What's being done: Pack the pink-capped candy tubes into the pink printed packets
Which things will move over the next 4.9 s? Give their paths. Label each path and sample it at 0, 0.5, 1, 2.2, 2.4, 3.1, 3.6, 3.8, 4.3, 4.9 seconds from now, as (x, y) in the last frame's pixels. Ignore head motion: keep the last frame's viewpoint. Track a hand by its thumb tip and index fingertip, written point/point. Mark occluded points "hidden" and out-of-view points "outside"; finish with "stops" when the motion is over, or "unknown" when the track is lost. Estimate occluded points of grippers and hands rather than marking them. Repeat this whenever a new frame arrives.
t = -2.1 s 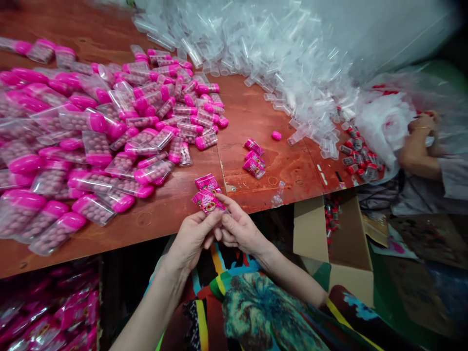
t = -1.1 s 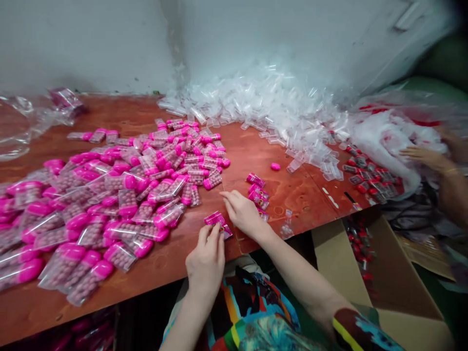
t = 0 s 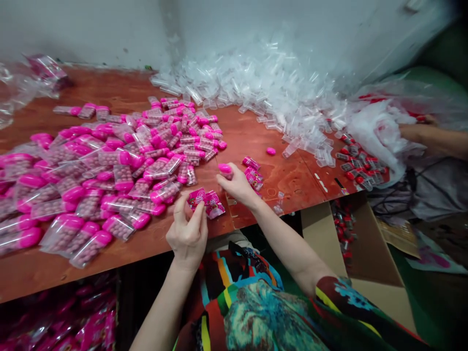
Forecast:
pink printed packet: (197, 199) (205, 198) (198, 202) (194, 209) (194, 210) (193, 206) (199, 206) (193, 207) (206, 210) (220, 199)
pink-capped candy tube: (227, 173) (229, 187) (224, 195) (219, 212) (215, 216) (215, 220) (215, 218) (210, 221) (215, 220) hidden
left hand: (204, 211)/(205, 203) (206, 206)/(203, 208) (210, 207)/(201, 221) (193, 202)/(185, 218) (193, 202)/(188, 217) (207, 210)/(204, 226) (211, 212)/(211, 227) (209, 211)/(212, 223) (213, 216)/(213, 227) (217, 218)/(216, 218)
right hand: (211, 179)/(214, 179) (208, 193)/(218, 193) (204, 202)/(210, 204) (214, 214)/(214, 221) (213, 216)/(209, 222) (206, 231)/(208, 200) (207, 227)/(210, 202) (212, 223)/(211, 205) (216, 219)/(213, 207) unknown

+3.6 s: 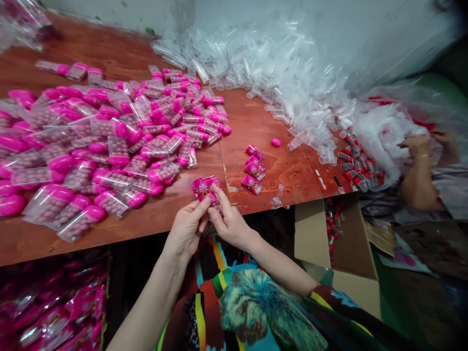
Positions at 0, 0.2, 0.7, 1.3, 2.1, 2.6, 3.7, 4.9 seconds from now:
pink printed packet: (200, 189) (194, 189) (206, 194) (221, 185) (238, 174) stops
pink printed packet: (211, 182) (211, 182) (211, 182) (211, 182) (210, 185) (209, 183) (168, 177) (189, 190)
pink-capped candy tube: hidden hidden hidden hidden hidden hidden (201, 154) (218, 193)
left hand: (213, 196)/(211, 211) (211, 194)/(212, 208) (215, 199)/(213, 211) (218, 202)/(216, 203) (212, 192)/(211, 211) (209, 186)/(206, 207) (182, 184)/(175, 195) (195, 182)/(183, 198)
right hand: (207, 211)/(210, 186) (212, 207)/(211, 190) (218, 203)/(213, 192) unknown

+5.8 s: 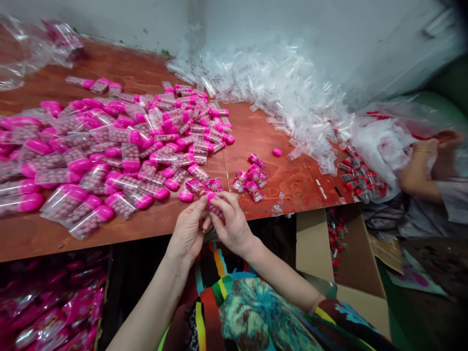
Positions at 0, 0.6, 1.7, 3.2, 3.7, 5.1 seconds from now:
pink printed packet: (196, 188) (200, 191) (209, 202) (257, 173) stops
pink printed packet: (213, 185) (213, 185) (213, 185) (213, 188) (205, 196) (182, 196)
pink-capped candy tube: (188, 190) (188, 190) (188, 190) (188, 190) (188, 190) (199, 213)
left hand: (211, 195)/(210, 206) (218, 199)/(215, 210) (222, 205)/(219, 222) (213, 197)/(211, 210) (214, 197)/(206, 210) (187, 200)/(190, 216)
right hand: (213, 214)/(210, 200) (217, 209)/(217, 195) (219, 207)/(214, 196) (218, 204)/(211, 199) (213, 196)/(212, 191) (193, 212)/(197, 197)

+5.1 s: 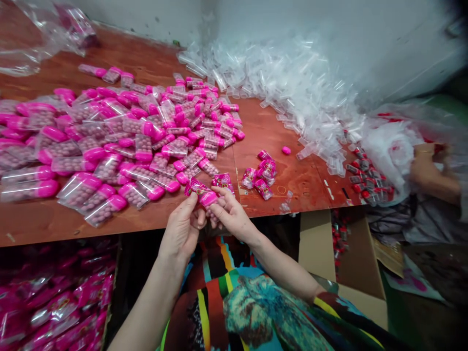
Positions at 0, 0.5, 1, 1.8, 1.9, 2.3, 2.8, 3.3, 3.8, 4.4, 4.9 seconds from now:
pink printed packet: (196, 188) (200, 192) (215, 199) (257, 165) stops
pink-capped candy tube: (211, 207) (221, 206) (228, 208) hidden hidden hidden hidden hidden hidden hidden hidden
pink printed packet: (222, 182) (222, 182) (222, 182) (222, 182) (224, 184) (201, 185) (184, 183) (207, 185) (220, 201) (216, 200) (219, 196)
pink-capped candy tube: (208, 168) (208, 168) (208, 168) (208, 168) (208, 168) (208, 168) (219, 159) (234, 186) (239, 191) (231, 206) (231, 205)
left hand: (202, 193)/(202, 208) (219, 196)/(214, 208) (232, 204)/(226, 222) (224, 197)/(220, 205) (224, 194)/(220, 206) (208, 190)/(202, 203) (196, 188)/(190, 202) (218, 193)/(210, 200) (227, 198)/(218, 211) (213, 191)/(204, 206) (225, 196)/(221, 208)
right hand: (207, 205)/(208, 191) (216, 215)/(217, 193) (227, 206)/(219, 195) (225, 195)/(220, 191) (226, 197)/(221, 196) (216, 188)/(209, 185) (215, 166)/(214, 160) (224, 189)/(224, 183) (223, 193)/(226, 185) (231, 205)/(229, 194) (226, 211)/(230, 196)

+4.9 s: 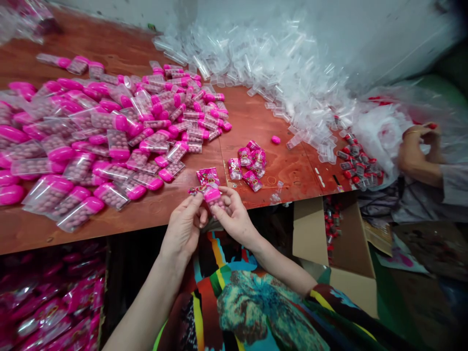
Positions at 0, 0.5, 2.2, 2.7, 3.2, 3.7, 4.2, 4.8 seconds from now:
pink printed packet: (197, 192) (197, 196) (229, 168) (200, 186) (203, 195) (202, 192) (193, 194) (190, 193)
pink-capped candy tube: (216, 200) (218, 203) hidden (232, 194) (224, 204) (220, 207) (213, 210) (210, 209)
left hand: (206, 192)/(205, 204) (213, 196)/(208, 213) (234, 170)/(226, 194) (211, 188)/(204, 195) (212, 195)/(209, 203) (216, 197)/(216, 208) (213, 198)/(212, 210) (208, 198)/(208, 207)
right hand: (209, 207)/(215, 191) (209, 211)/(209, 193) (231, 199)/(235, 201) (232, 190)/(226, 191) (222, 196)/(220, 195) (210, 214)/(214, 191) (216, 209)/(214, 194) (212, 206)/(209, 195)

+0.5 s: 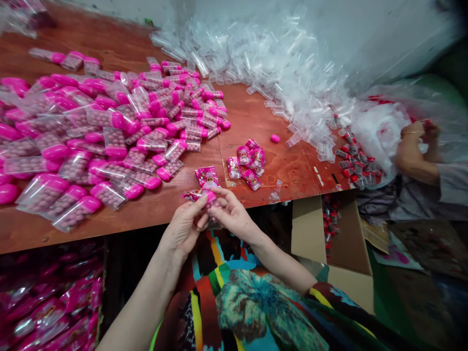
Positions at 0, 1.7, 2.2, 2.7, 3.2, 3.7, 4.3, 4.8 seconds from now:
pink printed packet: (195, 195) (223, 174) (195, 188) (200, 195) (199, 192) (190, 194) (188, 193) (192, 192)
pink-capped candy tube: (216, 202) hidden (231, 192) (223, 202) (219, 206) (211, 209) stops
left hand: (212, 196)/(207, 212) (233, 169)/(225, 193) (209, 187)/(202, 194) (210, 194)/(207, 202) (214, 196)/(214, 207) (211, 197)/(210, 209) (206, 197)/(206, 206) (209, 195)/(208, 211)
right hand: (207, 210)/(208, 192) (229, 198)/(233, 200) (231, 189)/(224, 190) (220, 195)/(219, 194) (208, 214)/(213, 190) (214, 209)/(212, 193) (211, 206)/(207, 194) (212, 203)/(208, 193)

